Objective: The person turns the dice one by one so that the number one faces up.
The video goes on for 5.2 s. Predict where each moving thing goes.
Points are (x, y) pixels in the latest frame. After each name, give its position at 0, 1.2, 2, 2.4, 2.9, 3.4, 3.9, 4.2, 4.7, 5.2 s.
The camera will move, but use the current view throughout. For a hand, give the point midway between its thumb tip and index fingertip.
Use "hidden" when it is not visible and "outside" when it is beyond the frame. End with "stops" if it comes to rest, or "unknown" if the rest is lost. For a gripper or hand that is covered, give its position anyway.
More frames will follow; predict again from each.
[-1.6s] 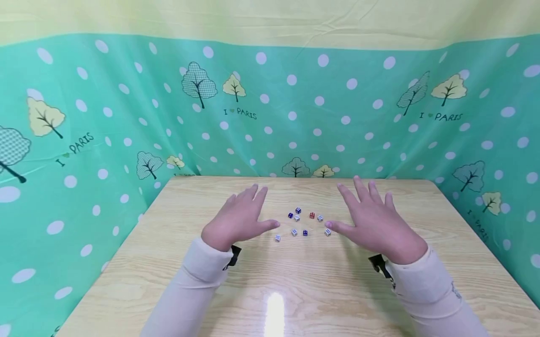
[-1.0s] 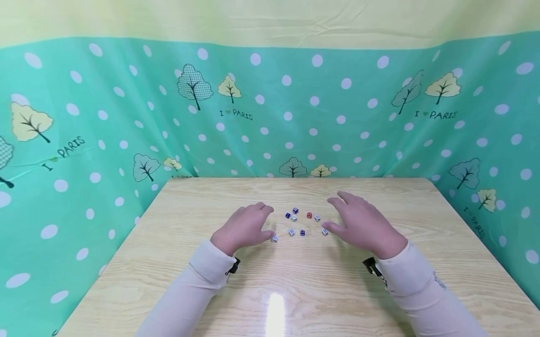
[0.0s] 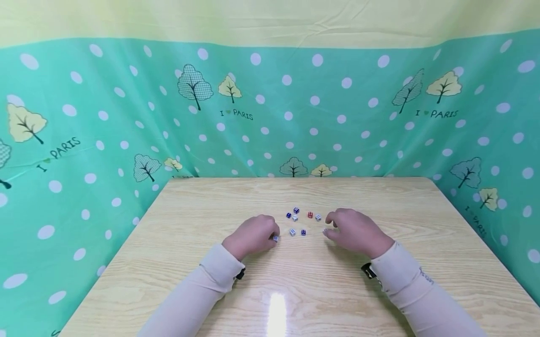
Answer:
white die: (276, 239) (271, 256) (264, 263) (262, 266) (262, 260) stops
white die: hidden (325, 231) (326, 237) (330, 245) stops
left hand: (271, 243) (266, 262) (259, 268) (256, 271) (260, 267) stops
right hand: (324, 229) (323, 235) (325, 241) (329, 249) stops

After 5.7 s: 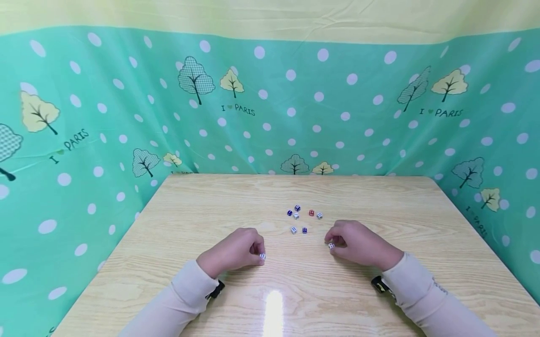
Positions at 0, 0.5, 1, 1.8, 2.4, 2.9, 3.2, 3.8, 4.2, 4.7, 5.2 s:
white die: (331, 245) (331, 247) (330, 246) (333, 246) (332, 247) (333, 246) (332, 247) (335, 245) (342, 240) (352, 239) (363, 240)
right hand: (327, 250) (327, 251) (328, 250) (331, 251) (332, 250) (333, 250) (331, 251) (333, 249) (342, 245) (351, 244) (362, 245)

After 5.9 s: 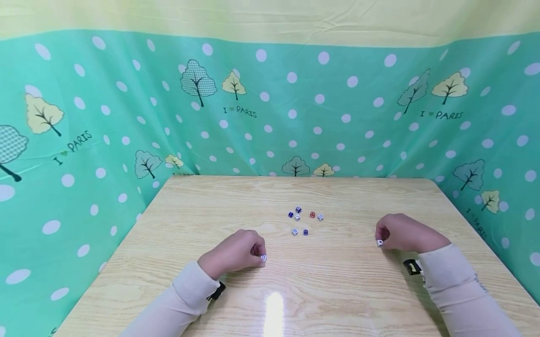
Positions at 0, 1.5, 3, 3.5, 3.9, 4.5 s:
right hand: (380, 247) (389, 247) (339, 239) (324, 236) (316, 235) (306, 236)

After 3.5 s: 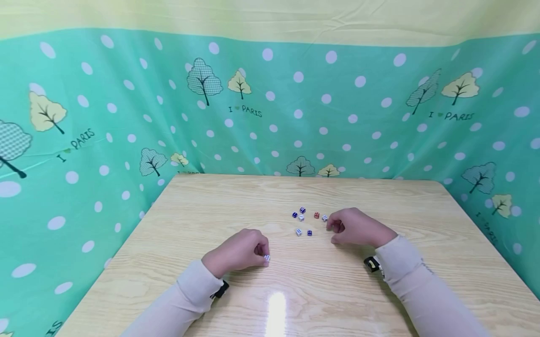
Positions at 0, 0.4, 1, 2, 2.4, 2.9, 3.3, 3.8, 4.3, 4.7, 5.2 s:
blue die: (310, 233) (310, 233) (310, 233) (307, 236) (309, 238) (324, 246) (338, 254) stops
right hand: (329, 238) (321, 236) (310, 237) (306, 241) (310, 242) (324, 251) (338, 260) stops

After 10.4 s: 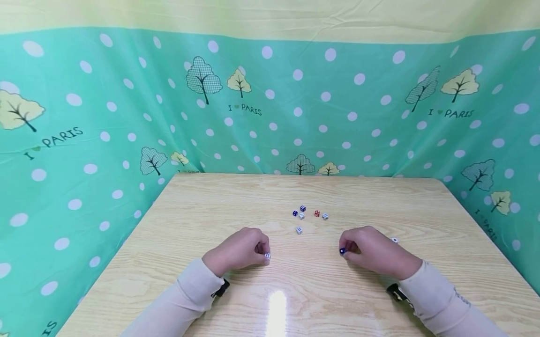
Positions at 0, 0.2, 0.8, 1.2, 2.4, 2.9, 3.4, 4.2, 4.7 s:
blue die: (343, 251) (341, 252) (344, 254) (345, 254) (350, 253) (360, 252) (368, 251) (381, 245) (395, 237)
right hand: (341, 256) (341, 256) (344, 257) (344, 257) (348, 260) (360, 257) (369, 256) (382, 249) (394, 241)

